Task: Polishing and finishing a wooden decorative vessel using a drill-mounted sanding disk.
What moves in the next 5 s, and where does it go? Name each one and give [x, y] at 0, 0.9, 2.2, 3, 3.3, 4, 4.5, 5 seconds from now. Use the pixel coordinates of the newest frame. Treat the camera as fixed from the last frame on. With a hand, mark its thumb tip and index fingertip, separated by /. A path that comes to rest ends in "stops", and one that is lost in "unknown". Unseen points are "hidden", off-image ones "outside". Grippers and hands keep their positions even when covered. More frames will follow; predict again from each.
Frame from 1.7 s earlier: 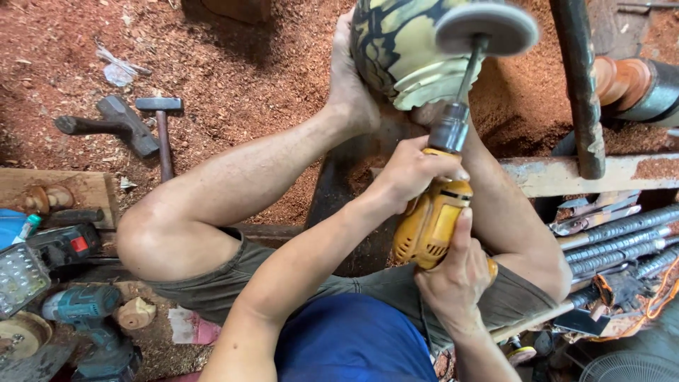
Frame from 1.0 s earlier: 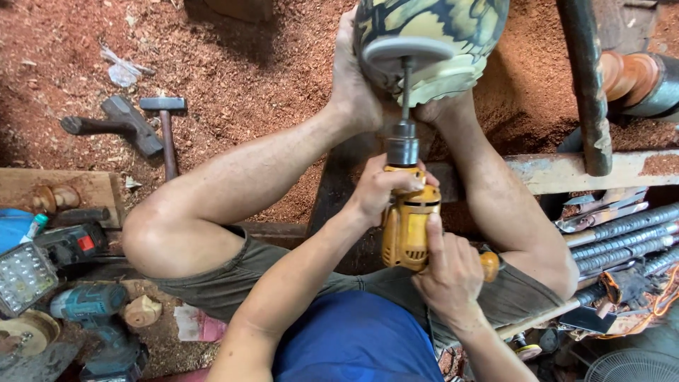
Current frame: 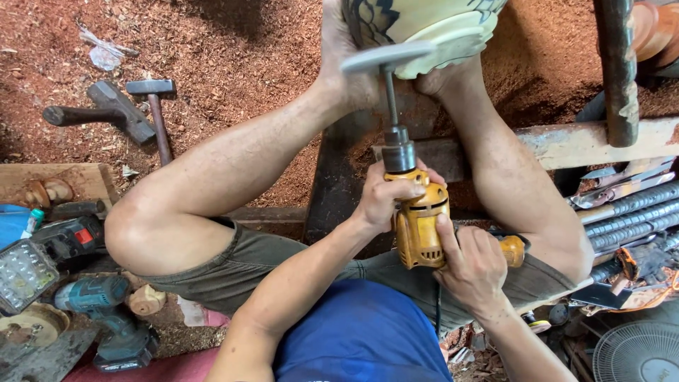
yellow drill with sanding disk: [412, 189] [405, 184] [447, 174] [380, 162] [418, 163] [405, 183] [418, 174] [383, 182]
left hand: [414, 187]/[419, 169] [401, 177]/[409, 166] [462, 165]/[461, 148] [386, 149]/[389, 136] [430, 145]/[425, 128] [416, 177]/[416, 163] [444, 176]/[433, 162] [402, 181]/[393, 170]
right hand: [430, 250]/[441, 213] [436, 252]/[428, 202] [452, 239]/[479, 201] [408, 232]/[413, 183] [413, 231]/[449, 194] [413, 239]/[439, 210] [382, 227]/[443, 215] [361, 234]/[413, 218]

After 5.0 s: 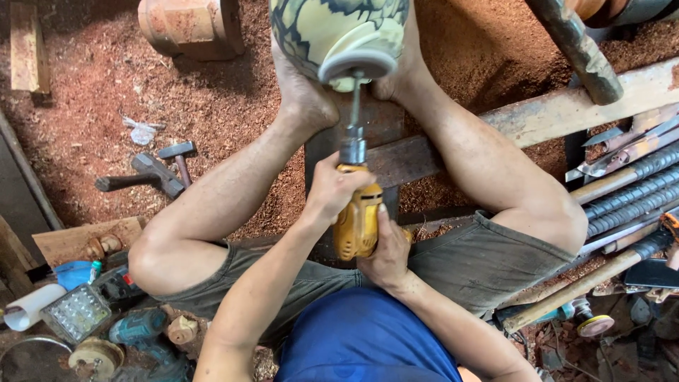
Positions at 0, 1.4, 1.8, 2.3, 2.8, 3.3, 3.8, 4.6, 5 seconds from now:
yellow drill with sanding disk: [355, 185] [310, 184] [277, 209] [374, 169] [494, 159] [477, 161] [445, 171] [351, 188] [378, 183]
black and cream patterned wooden vase: [338, 23] [338, 23] [338, 23] [338, 23] [347, 73] [349, 72] [339, 15] [326, 42] [326, 42]
left hand: [370, 179]/[361, 171] [323, 179]/[318, 165] [279, 202]/[275, 186] [236, 19]/[258, 9] outside outside outside [370, 185]/[362, 181] [396, 181]/[384, 174]
right hand: [354, 238]/[385, 210] [326, 241]/[344, 203] [320, 272]/[316, 199] [358, 194]/[355, 146] [418, 46]/[383, 58] [436, 216]/[451, 179] [420, 252]/[438, 217] [395, 236]/[393, 194] [395, 223]/[418, 189]

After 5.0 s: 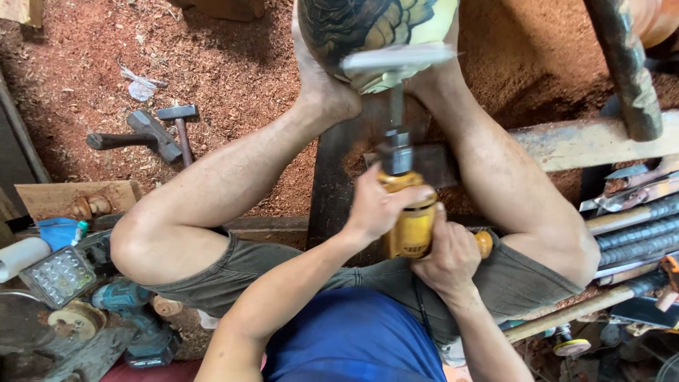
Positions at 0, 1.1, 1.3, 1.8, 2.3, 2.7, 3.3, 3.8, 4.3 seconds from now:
yellow drill with sanding disk: [403, 189] [359, 192] [357, 190] [422, 176] [358, 195] [420, 180] [360, 197] [352, 215] [350, 177]
left hand: [425, 191]/[411, 180] [375, 193]/[367, 184] [372, 190]/[365, 185] [442, 183]/[420, 168] [375, 195]/[365, 187] [437, 195]/[414, 169] [371, 197]/[364, 193] [365, 219]/[360, 207] [363, 189]/[349, 159]
right hand: [413, 230]/[445, 201] [391, 243]/[404, 208] [396, 250]/[397, 206] [400, 235]/[444, 205] [392, 250]/[398, 209] [399, 237]/[441, 208] [399, 254]/[397, 210] [372, 262]/[392, 229] [320, 247]/[365, 209]

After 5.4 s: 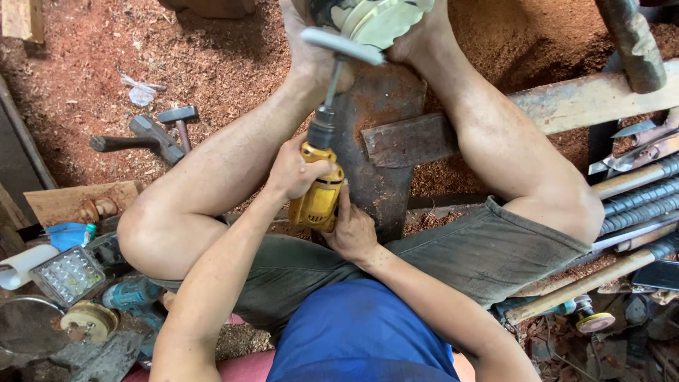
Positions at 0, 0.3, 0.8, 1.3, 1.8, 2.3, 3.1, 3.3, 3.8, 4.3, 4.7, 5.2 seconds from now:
yellow drill with sanding disk: [317, 159] [321, 155] [320, 158] [339, 142] [368, 129] [356, 126] [363, 122] [365, 120] [341, 133] [353, 138] [362, 147] [354, 152]
left hand: [330, 168]/[326, 151] [330, 163]/[329, 138] [331, 165]/[328, 148] [351, 154]/[346, 132] [379, 137]/[370, 120] [372, 135]/[362, 117] [377, 130]/[368, 113] [381, 131]/[371, 115] [352, 142]/[348, 124] [364, 147]/[359, 130] [374, 153]/[369, 141] [367, 157]/[359, 146]
right hand: [319, 226]/[350, 182] [325, 217]/[351, 175] [330, 221]/[354, 178] [325, 215]/[361, 172] [336, 198]/[380, 160] [327, 197]/[376, 161] [332, 195]/[377, 158] [333, 194]/[379, 158] [322, 204]/[362, 165] [339, 210]/[373, 171] [349, 218]/[386, 175] [342, 223]/[377, 181]

